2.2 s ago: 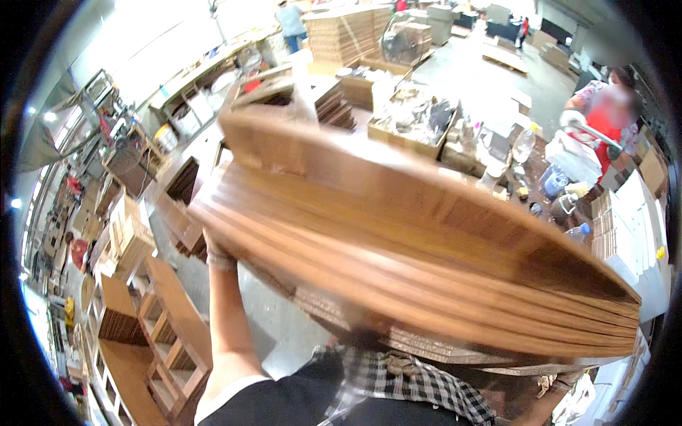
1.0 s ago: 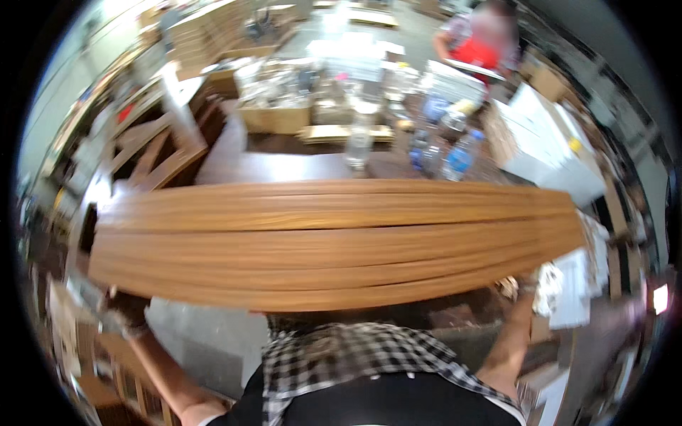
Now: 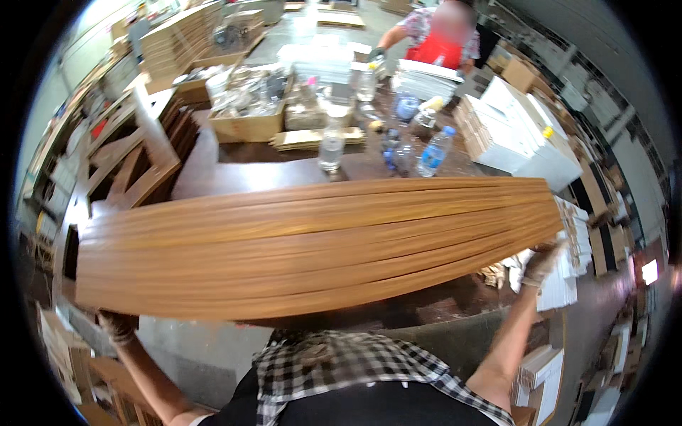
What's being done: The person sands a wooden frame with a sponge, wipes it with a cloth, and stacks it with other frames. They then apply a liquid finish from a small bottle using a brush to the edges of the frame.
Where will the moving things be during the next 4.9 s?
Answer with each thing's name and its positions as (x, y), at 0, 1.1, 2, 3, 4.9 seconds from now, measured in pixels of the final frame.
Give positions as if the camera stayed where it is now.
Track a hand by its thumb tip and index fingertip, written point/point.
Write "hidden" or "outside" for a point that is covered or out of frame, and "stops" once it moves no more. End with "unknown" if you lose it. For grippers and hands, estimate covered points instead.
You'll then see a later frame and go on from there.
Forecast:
stack of brown wooden frames: (320, 253) (214, 276) (202, 278) (162, 271) (164, 267)
left hand: (95, 301)/(106, 280) (149, 311)/(142, 267) (150, 320)/(129, 262) (152, 314)/(118, 230) (140, 321)/(102, 230)
right hand: (563, 240)/(553, 221) (255, 207)/(261, 200) (259, 204)/(263, 199) (168, 251)/(193, 162) (223, 247)/(252, 167)

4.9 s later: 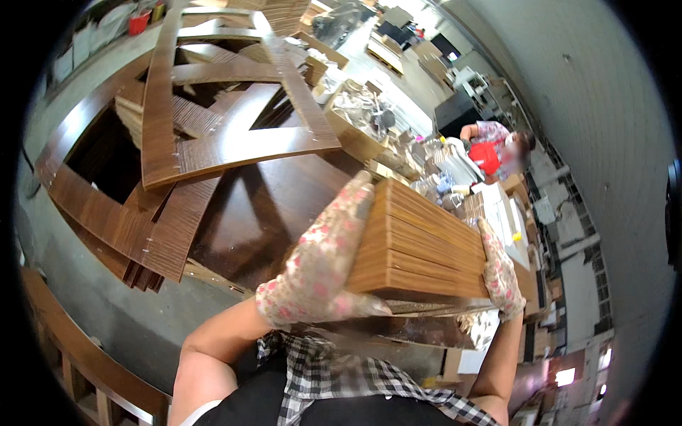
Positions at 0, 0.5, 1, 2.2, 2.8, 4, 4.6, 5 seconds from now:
stack of brown wooden frames: (426, 261) (452, 285) (449, 283) (374, 266) (360, 249) (310, 357) outside hidden
left hand: (385, 308)/(368, 190) (266, 247)/(263, 200) (147, 229)/(170, 186) (267, 311)/(225, 211) (244, 289)/(218, 224) outside/(167, 413) unknown
right hand: (483, 264)/(483, 226) (535, 288)/(543, 262) (508, 306)/(501, 295) unknown

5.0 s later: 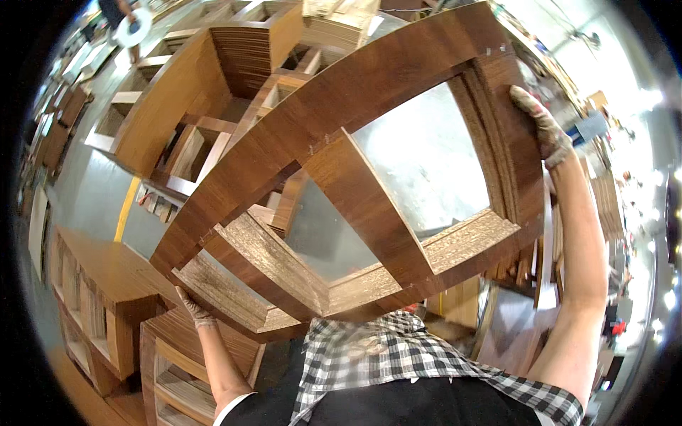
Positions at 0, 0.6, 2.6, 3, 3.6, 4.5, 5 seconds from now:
stack of brown wooden frames: (330, 218) (324, 138) (310, 83) (315, 91) (312, 82) stops
left hand: (175, 285)/(186, 270) (191, 243)/(205, 238) (257, 148)/(264, 153) (256, 141)/(264, 149) (250, 125)/(259, 135) (261, 165)/(271, 166) (255, 155)/(264, 169)
right hand: (515, 90)/(501, 93) (398, 54)/(388, 63) (344, 31)/(344, 38) (358, 77)/(356, 78) (353, 74)/(352, 72) (375, 46)/(373, 51) (342, 48)/(341, 55)

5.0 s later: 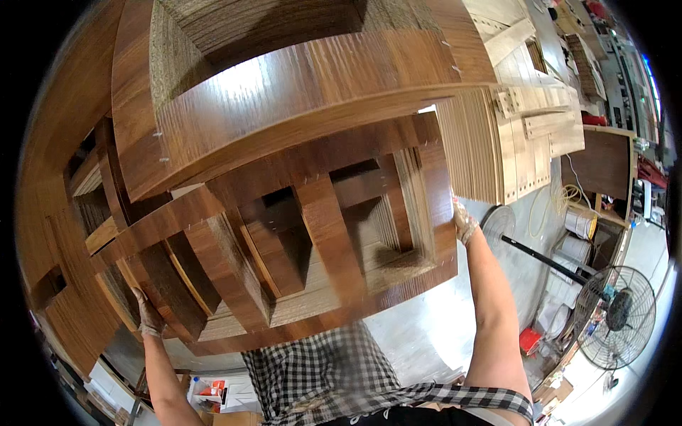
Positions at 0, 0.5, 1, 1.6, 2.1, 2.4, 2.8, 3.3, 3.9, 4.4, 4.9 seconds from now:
stack of brown wooden frames: (288, 240) (286, 249) (271, 254) (275, 259) (275, 240) (275, 251) (299, 258) (286, 260) (265, 256) (263, 252) (274, 247)
left hand: (135, 288)/(152, 282) (138, 291)/(148, 287) (135, 291)/(148, 287) (135, 281)/(154, 276) (138, 279)/(126, 270) (252, 243)/(237, 233) (269, 230)/(253, 232) (274, 233)/(261, 233) (280, 230)/(248, 238) (184, 273)/(195, 266) (199, 265)/(225, 257)
right hand: (444, 192)/(432, 192) (446, 198)/(434, 199) (444, 201)/(431, 202) (467, 199)/(454, 202) (439, 192)/(425, 190) (460, 258)/(442, 251) (418, 271)/(394, 257) (412, 263)/(397, 247) (429, 248)/(419, 237) (434, 182)/(420, 179) (449, 184)/(439, 184)

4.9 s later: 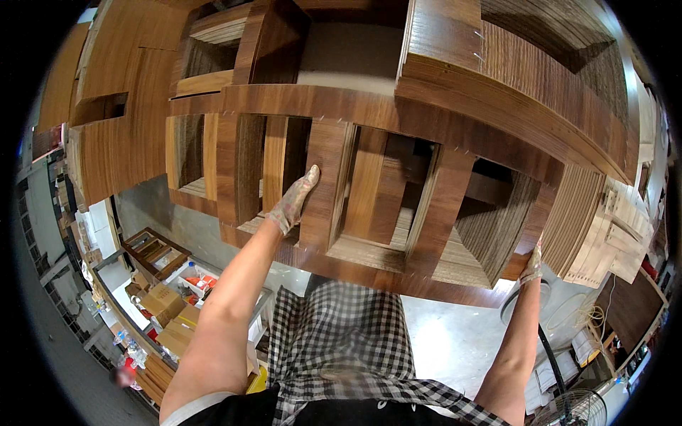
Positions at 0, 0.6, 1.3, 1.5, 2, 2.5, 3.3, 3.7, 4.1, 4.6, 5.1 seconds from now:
stack of brown wooden frames: (384, 194) (384, 198) (383, 199) (380, 199) (386, 193) (384, 197) (429, 215) (446, 229) (445, 227) (442, 206) (396, 201)
left hand: (315, 164)/(338, 174) (317, 162)/(338, 174) (319, 165)/(330, 173) (316, 166)/(332, 173) (219, 149)/(203, 144) (217, 154)/(236, 159) (396, 194)/(364, 168) (418, 198)/(377, 169) (427, 206)/(384, 175) (433, 214)/(399, 173) (443, 214)/(406, 174)
right hand: (538, 238)/(529, 232) (539, 241)/(526, 232) (540, 233)/(525, 226) (539, 231)/(525, 224) (539, 238)/(536, 229) (540, 233)/(526, 226) (493, 308)/(490, 296) (464, 286)/(458, 268) (476, 287)/(474, 268) (505, 254)/(517, 247) (507, 249)/(519, 242)

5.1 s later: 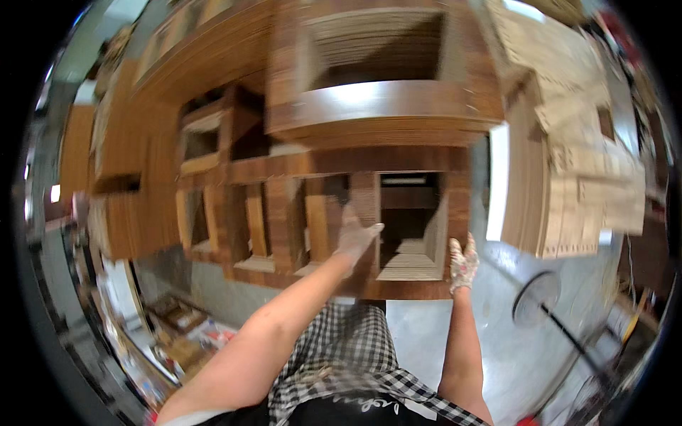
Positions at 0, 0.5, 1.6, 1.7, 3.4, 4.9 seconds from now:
stack of brown wooden frames: (341, 226) (328, 217) (296, 230) (296, 230) hidden hidden
left hand: (379, 226)/(345, 204) (309, 296)/(303, 279) (270, 300)/(269, 289) (269, 295)/(269, 285) (197, 308)/(204, 306) outside
right hand: (451, 239)/(467, 231) (415, 258)/(413, 247) (260, 216)/(268, 204) (259, 205)/(268, 193) (201, 276)/(202, 278) (173, 347)/(177, 348)

